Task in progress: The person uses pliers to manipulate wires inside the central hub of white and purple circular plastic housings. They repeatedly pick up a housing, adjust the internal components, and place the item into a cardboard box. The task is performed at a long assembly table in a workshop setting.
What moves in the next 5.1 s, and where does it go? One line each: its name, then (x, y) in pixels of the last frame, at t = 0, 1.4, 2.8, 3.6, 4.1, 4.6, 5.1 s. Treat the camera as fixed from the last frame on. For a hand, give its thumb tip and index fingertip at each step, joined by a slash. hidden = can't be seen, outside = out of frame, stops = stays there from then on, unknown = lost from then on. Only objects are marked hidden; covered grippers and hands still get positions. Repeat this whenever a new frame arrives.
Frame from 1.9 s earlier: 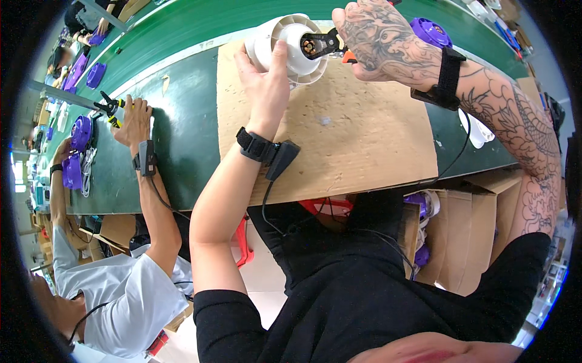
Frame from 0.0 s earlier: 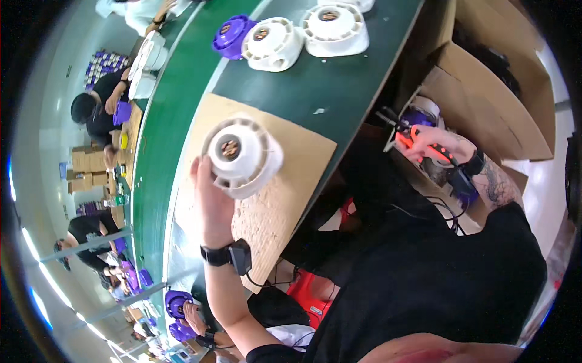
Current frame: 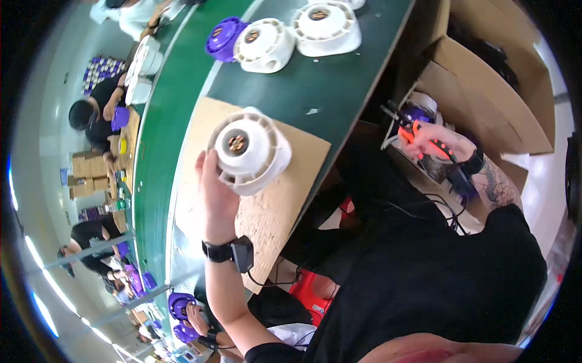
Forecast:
orange-handled pliers: (411, 132) (466, 175) (220, 183) (226, 180) (222, 188) (188, 200) (189, 208)
white round plastic housing: (249, 151) (324, 25) stops
purple round plastic housing: hidden hidden (186, 207) (204, 202) (203, 205) (199, 217) (199, 221)
left hand: (209, 154)/(208, 149) (278, 26)/(272, 30) (173, 216)/(176, 206) (184, 214)/(195, 208) (183, 215)/(189, 208) (179, 224)/(182, 218) (180, 227)/(181, 221)
right hand: (415, 144)/(412, 147) (465, 169)/(468, 159) (230, 190)/(211, 182) (245, 198)/(237, 191) (236, 189)/(218, 187) (197, 189)/(172, 193) (204, 194)/(169, 200)

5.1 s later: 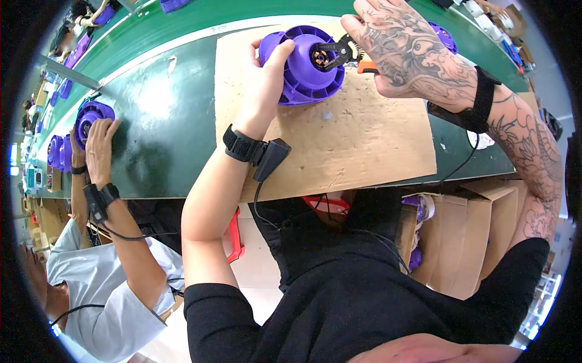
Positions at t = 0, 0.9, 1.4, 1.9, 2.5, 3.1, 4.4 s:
orange-handled pliers: (356, 54) (356, 55) (362, 60) (368, 70) (391, 91) (393, 74) (353, 106)
purple round plastic housing: (303, 65) (298, 62) (298, 61) (301, 63) (290, 53) (332, 78) (317, 118)
left hand: (292, 42)/(275, 40) (288, 40)/(270, 37) (293, 41)/(271, 36) (303, 49)/(276, 35) (258, 38)/(256, 35) (306, 46)/(308, 46) (317, 79)/(319, 81)
right hand: (390, 76)/(370, 29) (385, 71)/(374, 34) (390, 80)/(380, 41) (391, 90)/(380, 52) (404, 119)/(391, 76) (414, 95)/(407, 49) (352, 87)/(337, 60)

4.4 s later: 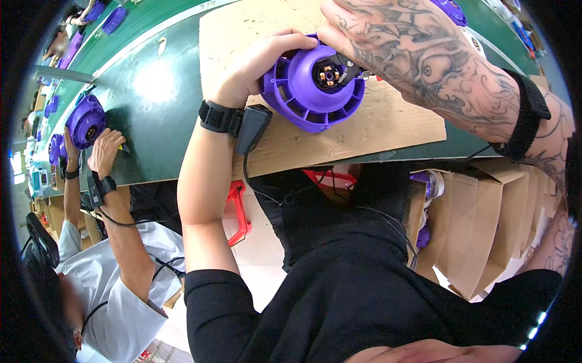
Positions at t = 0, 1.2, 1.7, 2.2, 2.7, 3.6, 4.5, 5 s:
orange-handled pliers: (355, 69) (329, 25) (356, 18) (380, 23) (381, 39) (490, 173) (439, 220) (403, 247)
purple round plastic housing: (315, 84) (275, 44) (302, 25) (322, 19) (327, 19) (442, 81) (490, 110) (490, 110)
purple round plastic housing: (450, 10) (450, 10) (450, 10) (450, 10) (450, 10) (450, 10) (450, 10) (494, 45)
left hand: (312, 41)/(314, 45) (258, 7)/(272, 8) (291, 8)/outside (322, 4)/outside (319, 10)/outside (372, 17)/(380, 29) (473, 58)/(452, 27) (461, 22)/(453, 11)
right hand: (352, 48)/(332, 19) (375, 36)/(355, 1) (390, 33)/outside (413, 52)/(409, 22) (402, 61)/(400, 27) (485, 201)/(479, 171) (438, 218)/(436, 213) (406, 234)/(403, 237)

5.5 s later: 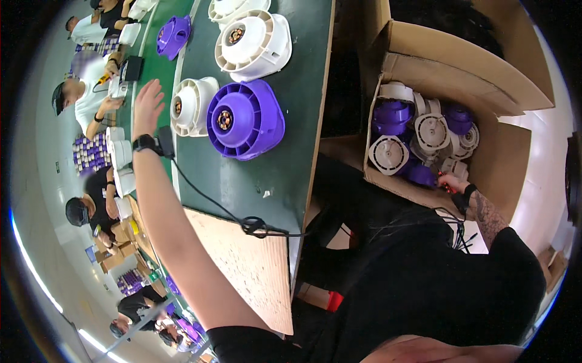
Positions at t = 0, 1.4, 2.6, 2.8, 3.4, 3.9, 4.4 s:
orange-handled pliers: (446, 184) (433, 174) (427, 145) (423, 153) hidden hidden (455, 149)
purple round plastic housing: hidden hidden (424, 169) (430, 173) hidden hidden (431, 155)
left hand: (156, 80)/(156, 79) (183, 142)/(174, 138) (279, 278)/(276, 270) (299, 278)/(295, 271) (300, 271)/(297, 264) (294, 277)/(290, 270) (236, 277)/(232, 270)
right hand: (439, 182)/(443, 185) (427, 174)/(430, 180) (422, 151)/(425, 152) (421, 159)/(426, 159) (429, 162)/(432, 167) (430, 148)/(427, 140) (444, 146)/(437, 132)

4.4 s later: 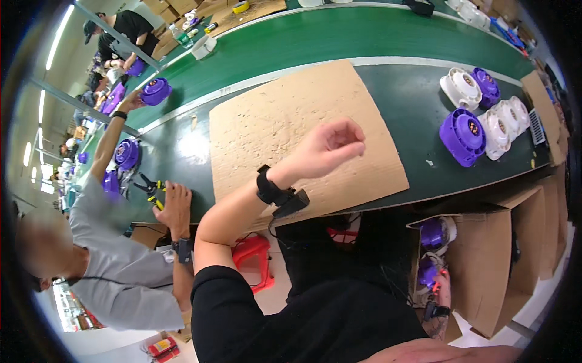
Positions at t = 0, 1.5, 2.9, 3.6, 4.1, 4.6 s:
orange-handled pliers: (436, 287) (321, 91) (306, 127) (303, 121) (363, 133) (362, 131)
purple round plastic housing: (427, 271) (270, 91) (257, 119) (244, 90) (313, 87) (321, 98)
left hand: (360, 148)/(362, 142) (252, 82)/(256, 82) (267, 99)/(250, 96) (259, 108)/(224, 80) (322, 115)/(283, 80) (322, 99)/(303, 87)
right hand: (437, 277)/(439, 268) (330, 100)/(324, 72) (316, 139)/(316, 120) (310, 138)/(313, 128) (368, 154)/(355, 142) (361, 150)/(365, 136)

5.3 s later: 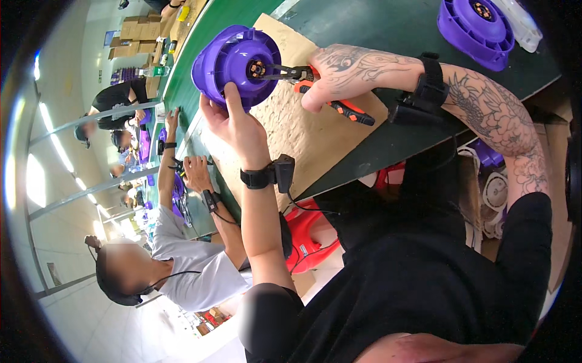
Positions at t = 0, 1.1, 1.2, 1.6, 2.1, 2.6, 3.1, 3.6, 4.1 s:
orange-handled pliers: (311, 80) (317, 71) (319, 70) (313, 76) (309, 76) (300, 78) (298, 79) (300, 80) (307, 88)
purple round plastic housing: (237, 69) (257, 59) (258, 58) (248, 65) (246, 74) (231, 68) (223, 72) (226, 74) (234, 79)
left hand: (229, 84)/(212, 81) (259, 65)/(238, 62) (262, 67)/(238, 64) (251, 77)/(226, 75) (243, 66)/(212, 57) (237, 76)/(192, 68) (218, 84)/(187, 87) (226, 81)/(192, 83) (237, 78)/(200, 70)
right hand: (316, 108)/(332, 94) (328, 84)/(332, 62) (330, 87)/(332, 61) (317, 95)/(331, 87) (318, 95)/(325, 66) (306, 104)/(319, 92) (298, 96)/(318, 99) (299, 99)/(311, 107) (314, 109)/(325, 92)

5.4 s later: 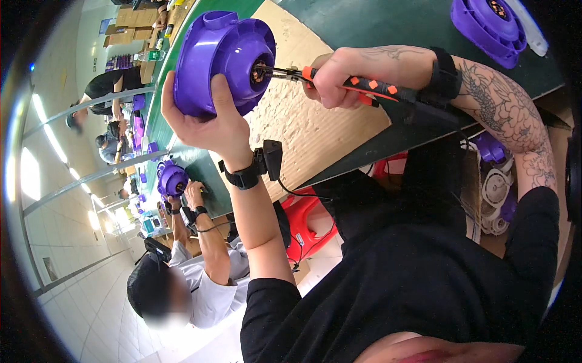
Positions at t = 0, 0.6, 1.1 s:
purple round plastic housing: (225, 65) (227, 60) (238, 63)
left hand: (219, 71)/(169, 74) (220, 73)/(192, 79) (241, 61)/(214, 61)
right hand: (323, 107)/(329, 104) (323, 102)/(328, 101) (333, 99)/(331, 84)

